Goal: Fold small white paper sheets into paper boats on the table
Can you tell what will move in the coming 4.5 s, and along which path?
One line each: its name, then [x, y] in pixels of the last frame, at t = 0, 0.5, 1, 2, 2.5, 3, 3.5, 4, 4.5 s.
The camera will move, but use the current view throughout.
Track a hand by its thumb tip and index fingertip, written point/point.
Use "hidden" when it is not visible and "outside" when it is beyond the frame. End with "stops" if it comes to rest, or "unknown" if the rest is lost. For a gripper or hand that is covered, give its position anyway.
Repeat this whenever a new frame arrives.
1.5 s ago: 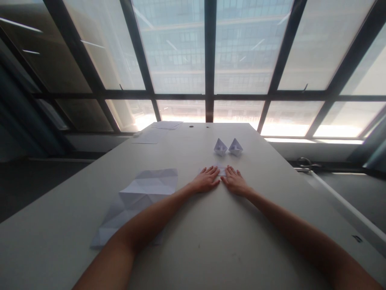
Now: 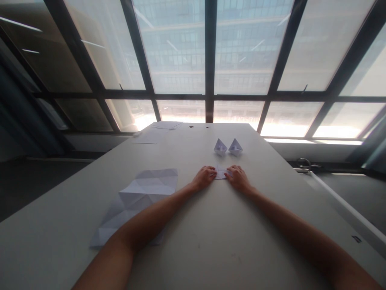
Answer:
left hand: [216, 175]/[218, 174] [217, 177]/[219, 171] [216, 173]/[216, 164] [213, 169]/[212, 169] [212, 165]/[214, 170] [213, 167]/[213, 164] [217, 172]/[215, 171] [216, 174]/[217, 174] [212, 170]/[213, 166]
right hand: [226, 174]/[226, 171] [224, 175]/[232, 174] [225, 173]/[228, 174] [227, 169]/[227, 163] [232, 168]/[229, 168] stops

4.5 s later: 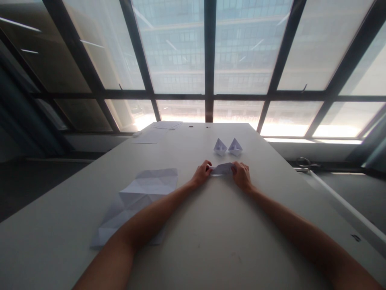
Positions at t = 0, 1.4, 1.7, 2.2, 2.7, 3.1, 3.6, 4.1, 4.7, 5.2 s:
small folded white paper: [222, 169] [221, 168] [220, 164] [219, 163] [218, 163] [219, 162] [218, 160] [220, 161] [221, 162] [224, 173]
left hand: [212, 170]/[213, 166] [211, 169]/[213, 170] [208, 165]/[210, 167] [207, 164]/[209, 166] [207, 164]/[209, 166] [207, 164]/[209, 166] [206, 164]/[208, 165] [208, 164]/[210, 166] [210, 165]/[211, 167] [215, 177]/[220, 170]
right hand: [233, 167]/[230, 167] [229, 166]/[231, 166] [241, 159]/[236, 162] [233, 164]/[234, 165] [234, 167]/[233, 165] [233, 167]/[237, 165] [231, 168]/[230, 166] [236, 162]/[239, 161] [236, 162]/[234, 164] [238, 167]/[236, 168]

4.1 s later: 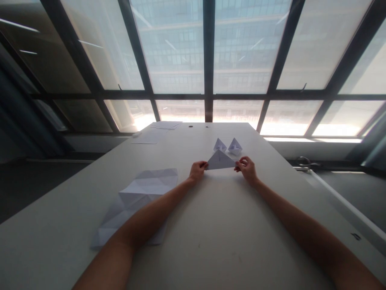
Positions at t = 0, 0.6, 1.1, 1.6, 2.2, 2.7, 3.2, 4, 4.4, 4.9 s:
small folded white paper: [220, 161] [221, 162] [224, 173] [220, 179] [221, 183] [220, 183] [220, 183] [220, 182] [218, 180] [217, 176]
left hand: [209, 164]/[210, 166] [210, 164]/[211, 166] [215, 177]/[220, 170] [218, 182]/[222, 177] [220, 186]/[226, 175] [219, 185]/[226, 177] [222, 188]/[227, 176] [222, 189]/[227, 176] [216, 176]/[219, 169] [208, 171]/[211, 167]
right hand: [236, 161]/[239, 161] [236, 162]/[234, 164] [238, 167]/[236, 167] [228, 173]/[226, 173] [228, 172]/[228, 166] [215, 188]/[214, 169] [219, 177]/[216, 168] [224, 175]/[220, 168] [223, 175]/[221, 168] [224, 175]/[225, 166]

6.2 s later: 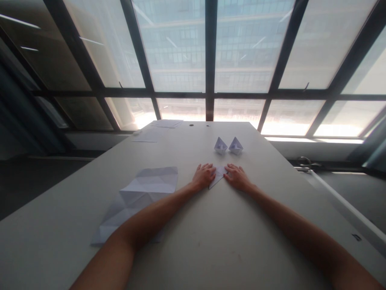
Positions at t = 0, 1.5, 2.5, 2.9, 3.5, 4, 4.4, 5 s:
small folded white paper: [218, 175] [221, 172] [221, 173] [221, 172] [223, 172] [222, 171] [221, 170] [220, 166]
left hand: [216, 174]/[217, 170] [220, 178]/[221, 172] [219, 178]/[219, 170] [220, 177]/[219, 169] [219, 174]/[221, 171] [213, 175]/[221, 169] [212, 171]/[219, 165] [212, 169]/[217, 159]

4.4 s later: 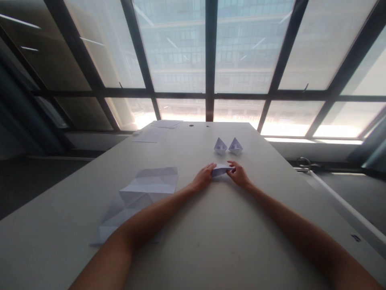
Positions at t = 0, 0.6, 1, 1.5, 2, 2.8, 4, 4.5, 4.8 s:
small folded white paper: [221, 170] [220, 166] [221, 168] [220, 172] [221, 175] [221, 178] stops
left hand: [212, 171]/[219, 166] [211, 169]/[217, 160] [214, 171]/[220, 161] [212, 169]/[217, 162] [214, 174]/[221, 166] [219, 178]/[220, 168] [220, 180]/[220, 168] [222, 183]/[220, 169] [222, 185]/[222, 170]
right hand: [228, 171]/[227, 162] [222, 172]/[222, 171] [222, 171]/[224, 173] [229, 171]/[226, 171] [229, 171]/[222, 167] [220, 186]/[218, 169] [222, 181]/[216, 169] [222, 179]/[217, 169] [227, 174]/[224, 167]

